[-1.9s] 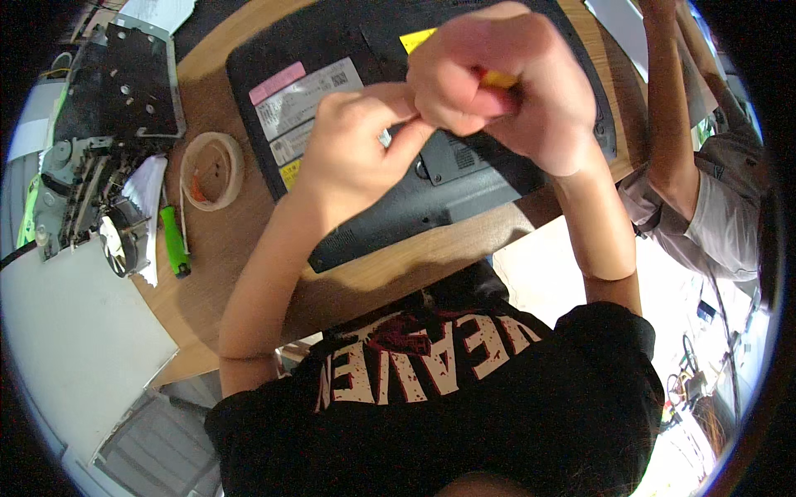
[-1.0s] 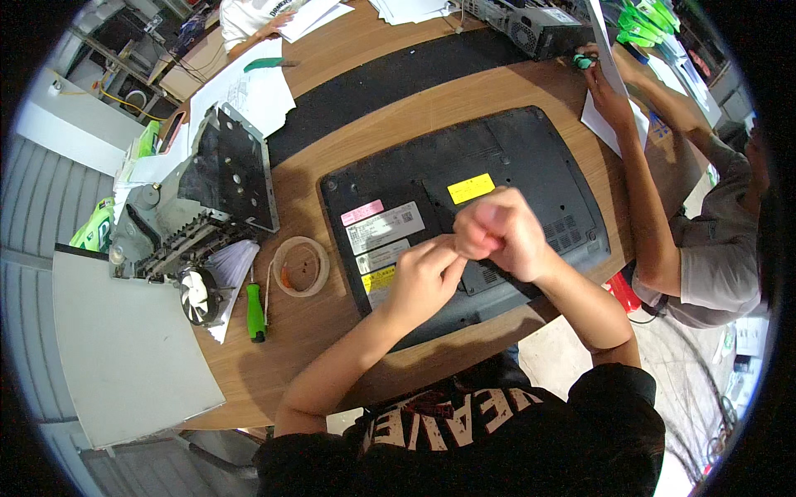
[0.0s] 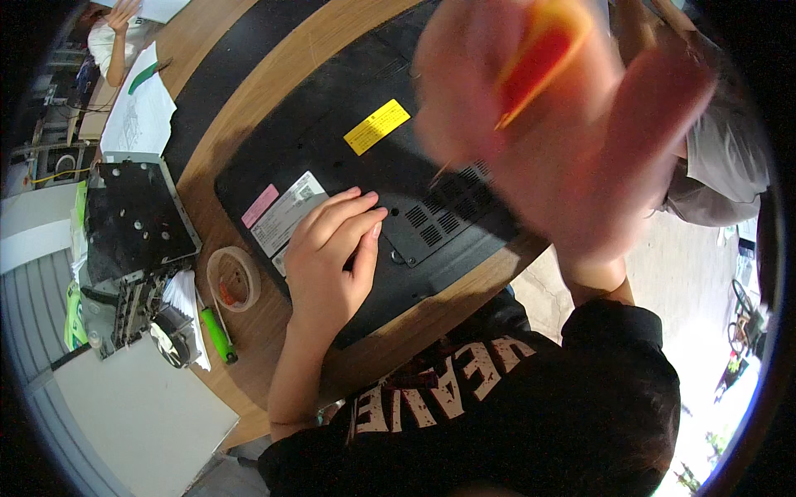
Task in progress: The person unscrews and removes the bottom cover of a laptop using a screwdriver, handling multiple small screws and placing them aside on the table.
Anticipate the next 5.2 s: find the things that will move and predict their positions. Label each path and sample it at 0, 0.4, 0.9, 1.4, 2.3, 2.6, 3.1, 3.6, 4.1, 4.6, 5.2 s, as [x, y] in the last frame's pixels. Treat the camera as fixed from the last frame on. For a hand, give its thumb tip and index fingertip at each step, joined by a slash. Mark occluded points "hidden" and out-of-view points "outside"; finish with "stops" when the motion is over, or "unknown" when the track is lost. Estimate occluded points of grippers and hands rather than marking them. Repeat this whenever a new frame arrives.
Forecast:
yellow and red screwdriver: [522, 87] [547, 55] [545, 57] [526, 75] [484, 119] [474, 127] [477, 129] hidden hidden hidden hidden
left hand: [372, 223]/[378, 211] [375, 227]/[382, 213] [376, 227]/[381, 214] [375, 216]/[383, 198] [466, 117]/[473, 107] [469, 120]/[467, 109] [483, 127]/[471, 117] [483, 112]/[487, 98] [491, 105]/[470, 98] [480, 103]/[473, 88] [495, 111]/[480, 96]
right hand: [599, 38]/[507, 71] outside/[552, 29] outside/[558, 34] [458, 92]/[434, 99] [478, 37]/[524, 38] [473, 45]/[477, 30] [493, 61]/[485, 9] [502, 55]/[518, 25] [499, 51]/outside [499, 53]/[490, 5] [509, 49]/[514, 1]

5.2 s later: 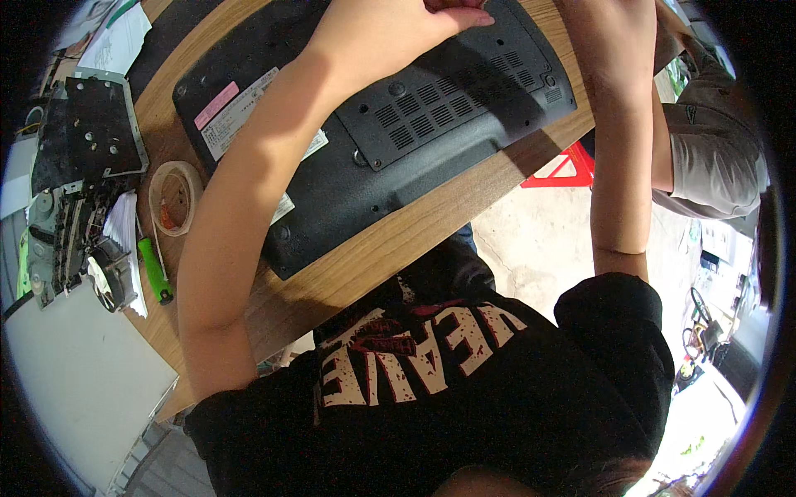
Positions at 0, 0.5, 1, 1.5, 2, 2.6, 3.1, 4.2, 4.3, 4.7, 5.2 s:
yellow and red screwdriver: hidden [470, 14] outside [623, 56] [614, 64] [594, 88] [622, 181] [645, 87] [647, 82] [655, 67] [627, 83]
black laptop: [369, 89] [369, 89] [369, 89] [369, 89] [369, 89] [368, 98] [354, 101] [364, 88] stops
small screw: hidden [451, 48] [449, 37] [158, 178] hidden hidden hidden hidden hidden hidden hidden
left hand: [482, 19]/[468, 7] [440, 53]/[442, 38] [439, 48]/[427, 37] [161, 178]/[152, 177] [178, 207]/[176, 195] [241, 226]/[218, 181] [219, 216]/[206, 179] [235, 219]/[239, 199] [236, 211]/[242, 189] [543, 105]/[550, 87] [565, 105]/[564, 102]

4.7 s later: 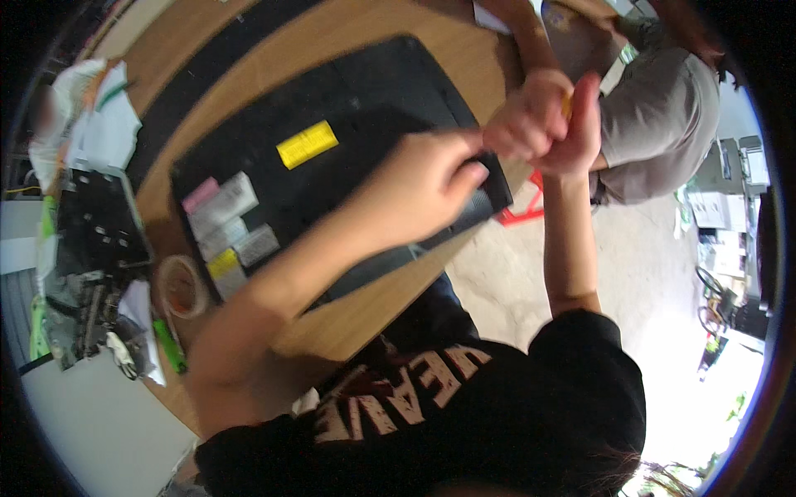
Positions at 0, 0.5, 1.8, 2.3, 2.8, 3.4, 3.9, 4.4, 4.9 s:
yellow and red screwdriver: [566, 109] [534, 142] [555, 135] [539, 115] [550, 139] [547, 130] [560, 114] [607, 126] [575, 113]
small screw: hidden hidden hidden hidden hidden [490, 168] [491, 161] [319, 226] [189, 290]
left hand: [478, 172]/[485, 152] [501, 164]/[500, 161] [510, 163]/[505, 155] [501, 162]/[495, 152] [506, 170]/[496, 159] [480, 170]/[482, 160] [493, 164]/[486, 150] [154, 298]/[148, 298] [189, 297]/[182, 289]
right hand: [594, 78]/[562, 135] [546, 134]/[558, 113] [571, 136]/[578, 107] [572, 109]/[563, 79] [559, 135]/[561, 107] [587, 122]/[557, 80] [609, 126]/[608, 70] [632, 122]/[627, 87] [604, 97]/[589, 55]

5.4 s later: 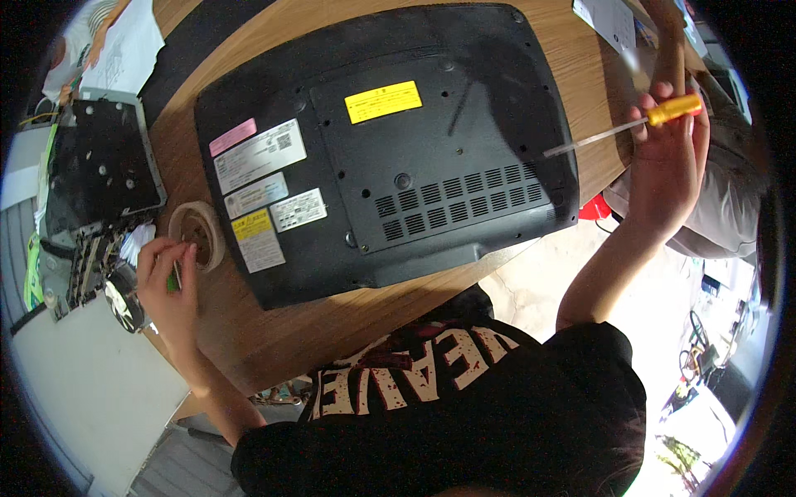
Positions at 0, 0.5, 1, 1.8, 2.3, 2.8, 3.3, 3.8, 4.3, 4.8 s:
yellow and red screwdriver: [649, 119] [643, 97] [644, 112] [546, 65] [575, 57] [544, 68] [490, 70] [465, 34] [471, 27] [470, 23]
left hand: [194, 250]/[186, 248] [294, 243]/[297, 224] [373, 229]/[381, 213] [379, 232]/[391, 211] [372, 241]/[382, 223] [368, 243]/[380, 226] [347, 212]/[362, 197] [360, 78]/[371, 65] [395, 61]/[406, 49] [450, 79]/[460, 70]
right hand: [699, 137]/[689, 92] [681, 102]/[673, 70] [681, 129]/[677, 98] [620, 58]/[608, 21] [638, 55]/[618, 9] [612, 41]/[568, 39] [511, 46]/[481, 43] [489, 47]/outside [483, 27]/outside [473, 35]/outside

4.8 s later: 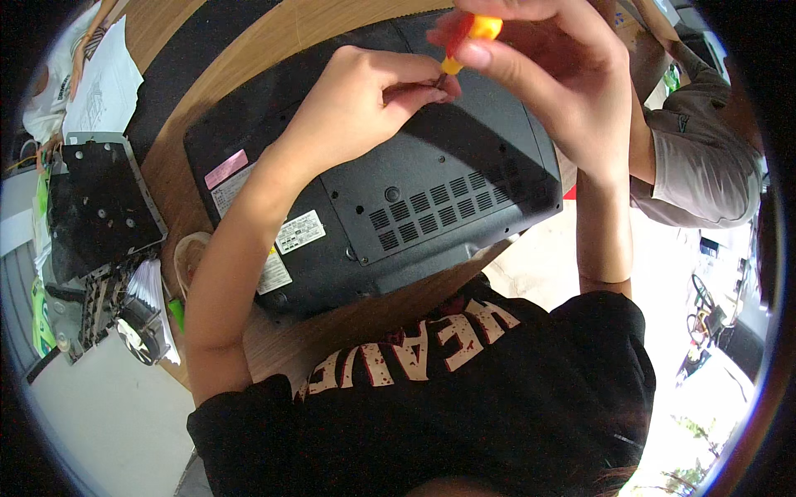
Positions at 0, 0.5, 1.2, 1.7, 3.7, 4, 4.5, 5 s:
yellow and red screwdriver: [460, 47] [461, 60] [474, 54] [445, 53] [458, 42] [466, 43] [484, 51] [639, 100]
small screw: hidden hidden hidden hidden hidden [446, 95] [446, 93] [191, 254]
left hand: [441, 98]/[451, 87] [442, 97]/[449, 84] [436, 94]/[441, 75] [440, 93]/[438, 74] [441, 96]/[436, 75] [383, 80]/[382, 50] [398, 106]/[404, 80] [197, 256]/[191, 255]
right hand: [465, 61]/[462, 11] [459, 46]/[470, 16] [482, 46]/outside [473, 32]/outside [446, 66]/outside [468, 60]/outside [508, 34]/outside [655, 117]/[658, 81]

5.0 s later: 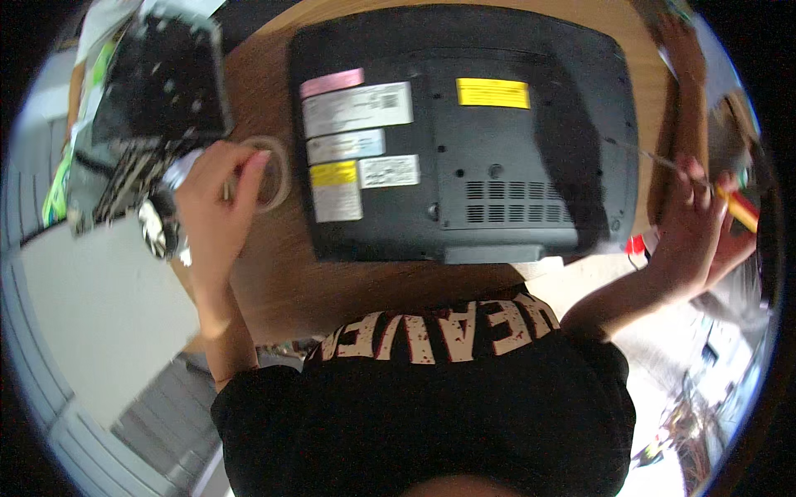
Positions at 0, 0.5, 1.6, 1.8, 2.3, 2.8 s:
yellow and red screwdriver: [718, 191] [697, 192] [681, 194] [677, 191] [674, 158] [639, 201]
small screw: [264, 150] [271, 178] hidden hidden hidden hidden
left hand: [269, 155]/[263, 152] [262, 185]/[254, 174] [245, 185]/[240, 176] [244, 179]/[240, 173] [360, 207]/[367, 189] [421, 68]/[432, 29]
right hand: [725, 212]/[737, 185] [701, 205]/[733, 191] [692, 205]/[720, 193] [690, 195]/[715, 180] [683, 155]/[701, 125] [652, 199]/[679, 169]

